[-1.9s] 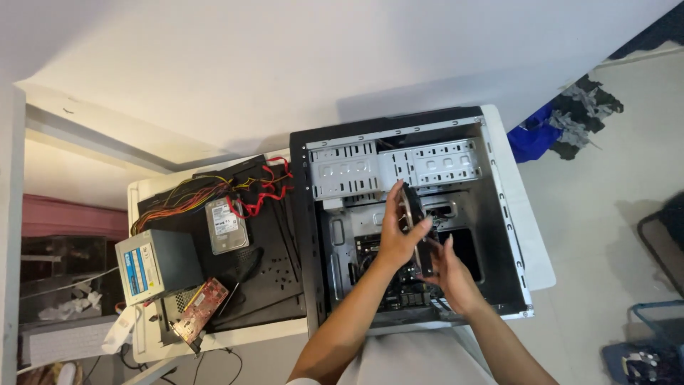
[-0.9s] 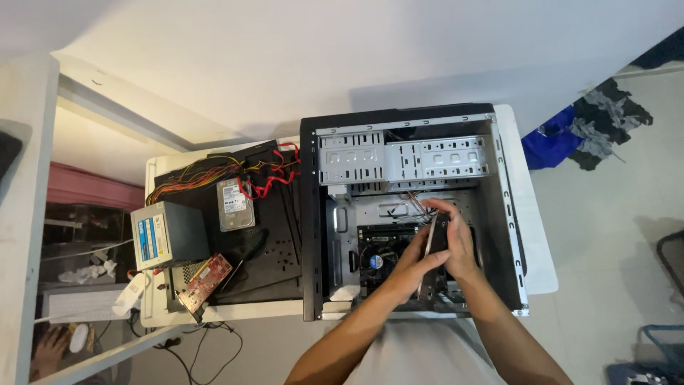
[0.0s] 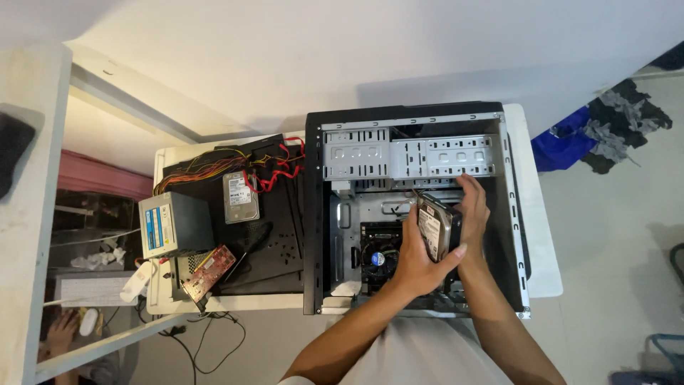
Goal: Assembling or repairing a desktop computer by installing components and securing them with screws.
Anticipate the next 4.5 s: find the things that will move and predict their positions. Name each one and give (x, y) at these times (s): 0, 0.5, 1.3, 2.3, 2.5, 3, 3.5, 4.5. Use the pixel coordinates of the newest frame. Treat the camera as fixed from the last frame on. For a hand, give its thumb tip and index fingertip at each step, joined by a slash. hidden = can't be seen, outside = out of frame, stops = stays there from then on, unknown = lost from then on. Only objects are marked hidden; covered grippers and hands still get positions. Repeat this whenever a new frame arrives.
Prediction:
silver and black hard drive: (437, 228) (441, 228) (440, 213) (467, 212) (463, 208) (461, 203) stops
left hand: (465, 250)/(412, 203) (467, 230)/(424, 198) (465, 207)/(429, 203) (460, 245)/(449, 223) (461, 248)/(450, 224) (459, 253)/(450, 228) stops
right hand: (450, 210)/(457, 179) (465, 221)/(471, 186) (440, 250)/(441, 240) (463, 232)/(481, 228) (461, 228)/(480, 224) (461, 221)/(477, 217) stops

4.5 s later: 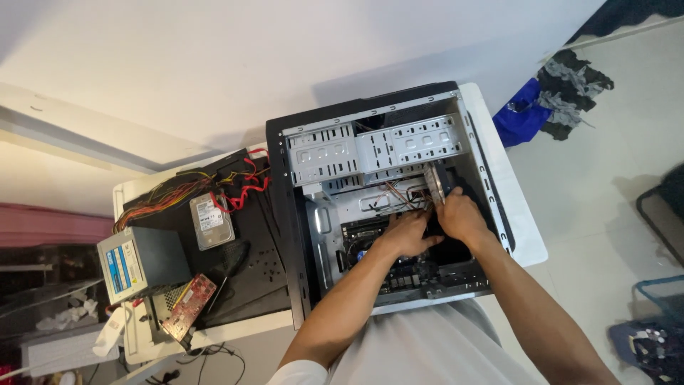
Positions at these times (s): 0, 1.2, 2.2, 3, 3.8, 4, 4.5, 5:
silver and black hard drive: (435, 185) (434, 184) (435, 178) (435, 168) stops
right hand: (437, 204)/(457, 199) (434, 200)/(454, 196) (433, 199)/(452, 194) (428, 177)/(446, 174) (431, 179)/(442, 184) stops

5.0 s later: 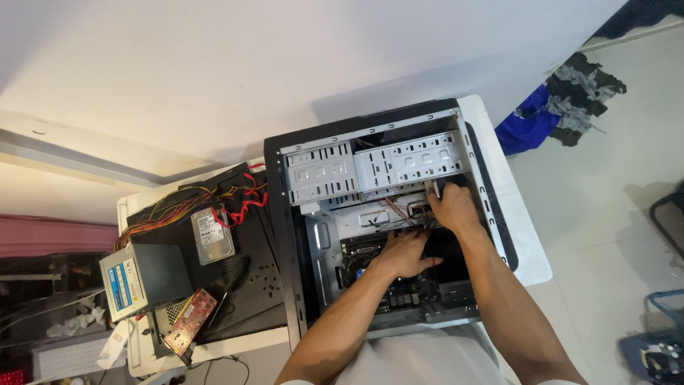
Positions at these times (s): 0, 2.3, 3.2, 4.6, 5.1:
black-handled screwdriver: (234, 280) (236, 278) (365, 273) (429, 194) (428, 194)
left hand: (442, 259)/(430, 231) (242, 277)/(226, 272) (367, 299)/(344, 273) (262, 265)/(254, 270) (251, 268)/(250, 271)
right hand: (430, 195)/(444, 201) outside (377, 254)/(366, 251) (469, 165)/(442, 171) (473, 166)/(444, 172)

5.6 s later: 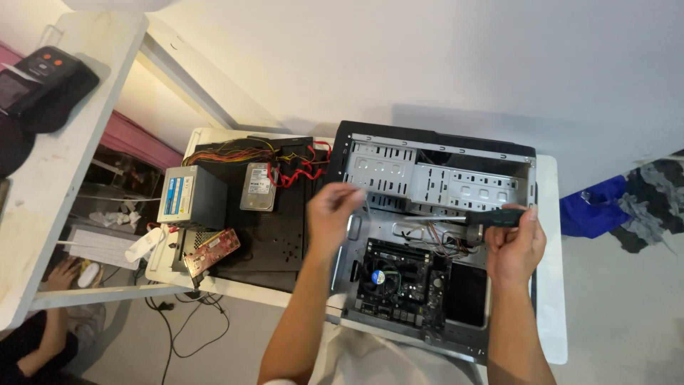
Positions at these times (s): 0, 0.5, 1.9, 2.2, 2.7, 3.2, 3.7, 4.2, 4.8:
black-handled screwdriver: (478, 218) (484, 211) (474, 207) (475, 206) (476, 206) (471, 204) (454, 209) (536, 201) (556, 188)
small screw: (362, 194) (413, 197) (407, 192) (408, 191) (413, 192) (407, 187) (396, 182) (463, 189) (509, 192)
left hand: (360, 192)/(355, 186) (409, 191)/(411, 193) (402, 188)/(408, 187) (403, 189)/(409, 184) (404, 188)/(408, 187) (402, 186)/(406, 185) (392, 182)/(395, 180) (474, 243)/(460, 220) (487, 245)/(474, 217)
right hand: (537, 211)/(505, 207) (542, 208)/(517, 206) (527, 211)/(507, 205) (527, 210)/(507, 204) (529, 210)/(508, 204) (516, 210)/(505, 205) (469, 214)/(474, 210) (543, 207)/(555, 197) (558, 187)/(578, 178)

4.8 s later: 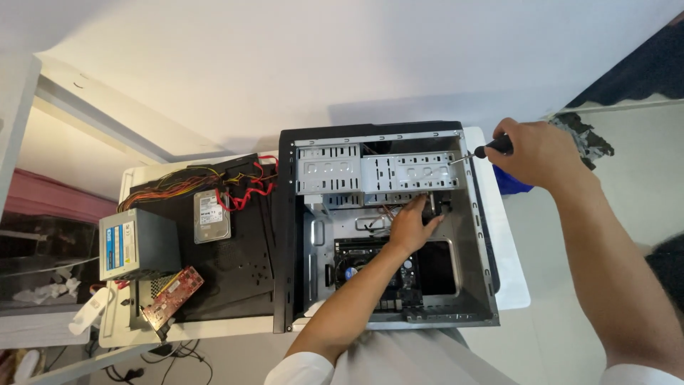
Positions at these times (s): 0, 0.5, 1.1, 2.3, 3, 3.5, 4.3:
black-handled screwdriver: (486, 151) (472, 141) (468, 138) (454, 134) (453, 134) (444, 132) (453, 140)
small screw: (449, 164) (436, 157) (437, 157) (438, 155) (438, 155) (438, 151) (428, 150)
left hand: (443, 217)/(426, 195) (441, 217)/(426, 193) (439, 219)/(429, 195) (438, 220)/(428, 198) (440, 219)/(427, 196) (447, 242)/(435, 200) (441, 242)/(433, 203)
right hand: (488, 150)/(502, 139) (472, 141)/(484, 130) (466, 142)/(477, 133) (461, 137)/(448, 116) (457, 132)/(461, 112) (440, 126)/(455, 117) (483, 138)/(474, 136)

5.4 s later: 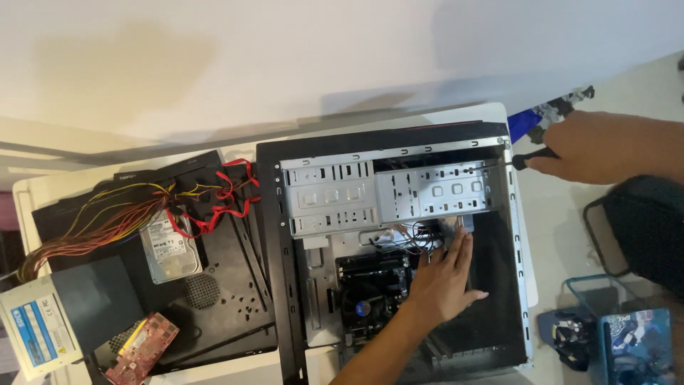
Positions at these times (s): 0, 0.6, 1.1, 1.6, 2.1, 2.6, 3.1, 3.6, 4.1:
black-handled screwdriver: (524, 160) (520, 159) (511, 156) (510, 164) (516, 168) (513, 168) (511, 163) stops
small screw: (469, 171) (478, 175) (489, 177) (491, 181) (498, 184) (496, 188) (493, 182) stops
right hand: (530, 169)/(573, 174) (521, 162)/(555, 162) (520, 160)/(525, 144) (510, 170)/(514, 140) (513, 174)/(514, 138) (513, 172)/(513, 148) (515, 171)/(517, 128) stops

